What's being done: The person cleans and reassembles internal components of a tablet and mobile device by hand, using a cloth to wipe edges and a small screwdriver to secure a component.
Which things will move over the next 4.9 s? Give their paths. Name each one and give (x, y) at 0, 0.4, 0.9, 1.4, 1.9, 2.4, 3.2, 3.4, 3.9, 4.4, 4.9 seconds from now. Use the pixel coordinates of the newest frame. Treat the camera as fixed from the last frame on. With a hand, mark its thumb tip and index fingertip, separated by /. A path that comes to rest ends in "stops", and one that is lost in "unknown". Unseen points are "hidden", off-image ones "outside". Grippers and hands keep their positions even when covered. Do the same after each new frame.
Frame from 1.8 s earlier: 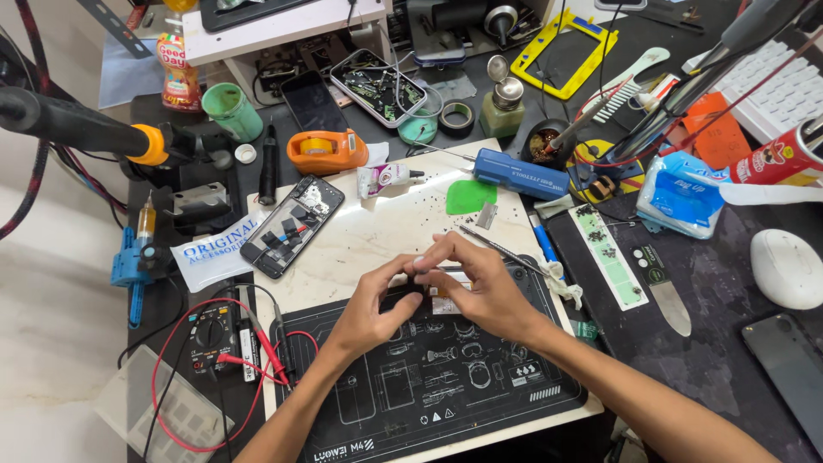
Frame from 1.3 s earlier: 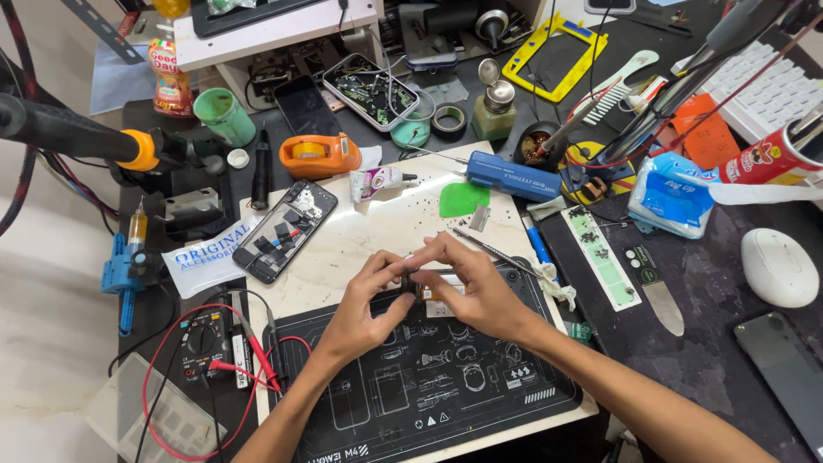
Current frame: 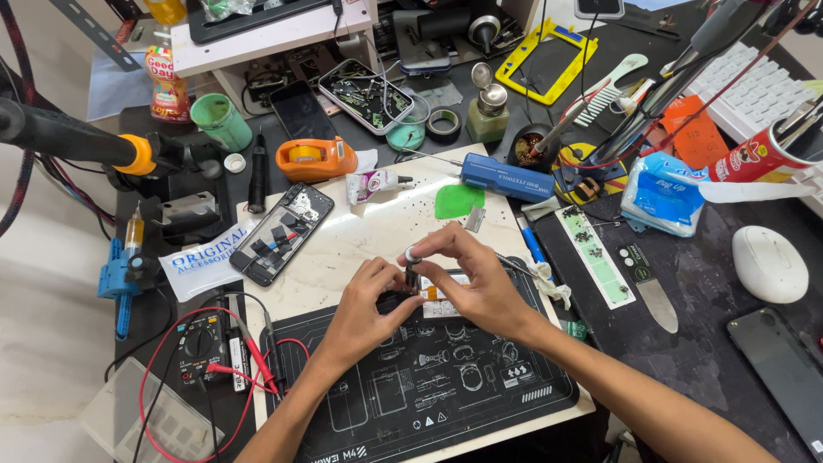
small black screwdriver with silver cap: (411, 269) (416, 263) (546, 214) (665, 184) (722, 182) (729, 178) (739, 181) (740, 181) (731, 177) stops
left hand: (420, 302)/(406, 282) (414, 295)/(406, 291) (410, 287)/(405, 287) (423, 277)/(414, 277) (551, 274)/(546, 263) (605, 271)/(624, 272) (613, 288)/(623, 287) (616, 293)/(624, 291) (590, 306)/(621, 296) (585, 314)/(617, 296) (578, 309)/(604, 296)
right hand: (424, 273)/(418, 256) (424, 270)/(425, 249) (543, 201)/(551, 178) (648, 192)/(636, 167) (696, 180)/(688, 154) (708, 180)/(701, 156) (713, 181)/(708, 156) (713, 181)/(706, 156) (708, 181)/(699, 151) stops

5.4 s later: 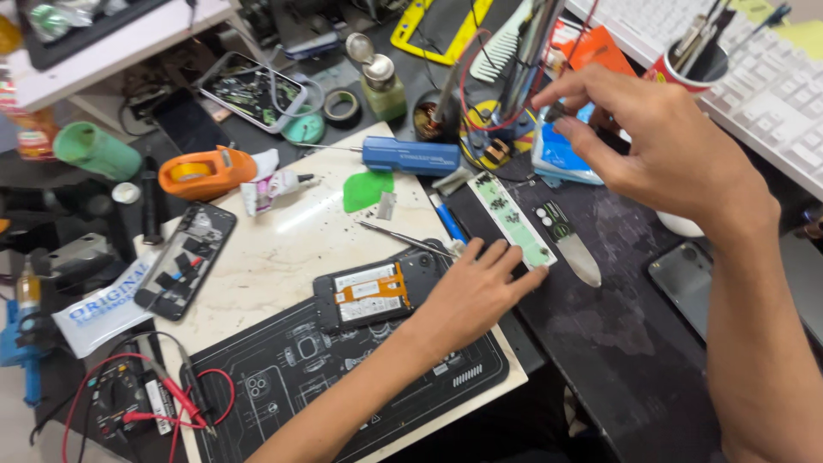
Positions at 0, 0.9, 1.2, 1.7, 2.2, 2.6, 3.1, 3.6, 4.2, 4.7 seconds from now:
small black screwdriver with silver cap: (586, 126) (566, 128) (552, 140) (498, 159) (419, 222) (361, 230) (325, 241) (328, 260) (326, 278) (315, 279)
left hand: (504, 290)/(538, 265) (436, 279)/(462, 263) (390, 305)/(404, 299) outside outside outside (343, 327)/(309, 280) (357, 337)/(323, 266) (332, 293)/(325, 278) (334, 293)/(325, 278)
right hand: (565, 131)/(548, 103) (549, 136)/(535, 102) (535, 150)/(519, 108) (498, 171)/(477, 138) (422, 237)/(395, 201) (372, 243)/(356, 222) (336, 262)/(328, 213) (338, 278)/(327, 238) (331, 288)/(327, 252) (315, 284)/(324, 264)

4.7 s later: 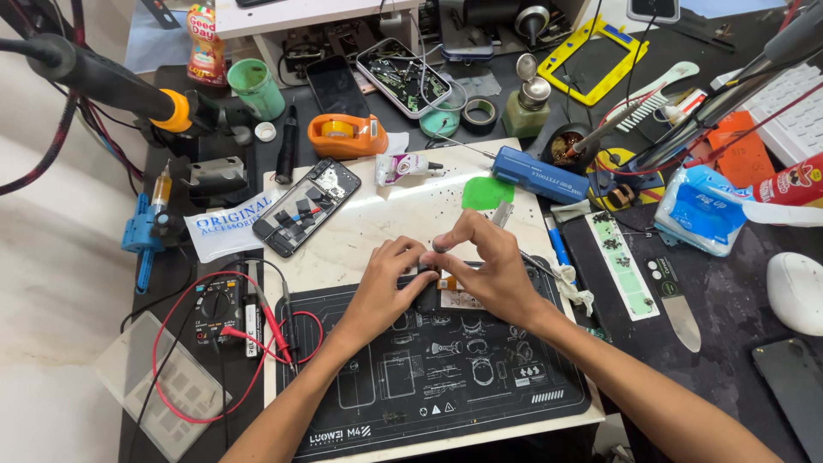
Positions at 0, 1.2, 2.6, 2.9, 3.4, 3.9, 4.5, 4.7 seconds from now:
small black screwdriver with silver cap: (433, 257) (436, 254) (438, 257) (437, 257) (438, 254) (438, 251) (440, 250) (464, 239)
right hand: (430, 262)/(446, 246) (437, 258)/(440, 242) (437, 266)/(439, 248) (436, 266)/(440, 250) (440, 264)/(445, 246) (444, 257)/(447, 234) (446, 260)/(436, 242) (467, 252)/(462, 232)

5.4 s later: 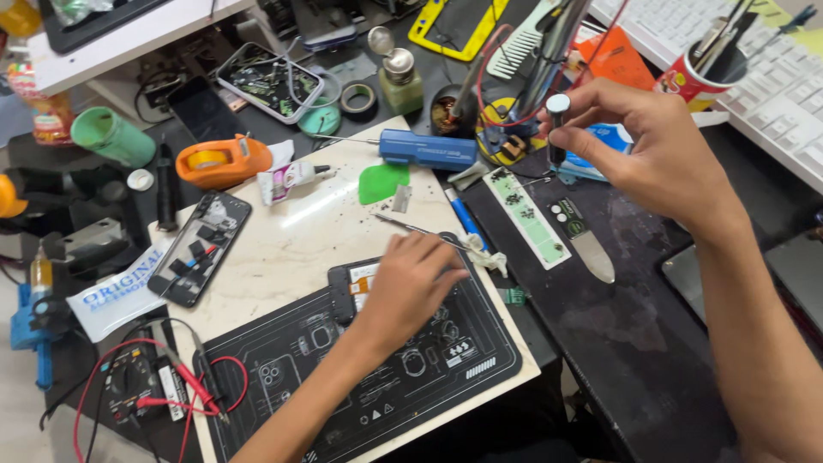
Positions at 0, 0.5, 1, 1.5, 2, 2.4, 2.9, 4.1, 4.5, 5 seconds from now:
small black screwdriver with silver cap: (557, 131) (575, 125) (564, 121) (563, 122) (563, 124) (566, 123) stops
left hand: (463, 276)/(452, 267) (526, 262)/(549, 249) (523, 263)/(538, 251) (543, 257)/(538, 249) (543, 251)/(537, 244) (543, 251)/(537, 243) (528, 248)/(534, 244) (529, 251)/(533, 239) (529, 254)/(542, 234) (530, 249)/(543, 238)
right hand: (559, 142)/(555, 123) (575, 137)/(578, 112) (568, 132)/(570, 114) (567, 134)/(565, 108) (567, 135)/(566, 111) (569, 134)/(569, 113) stops

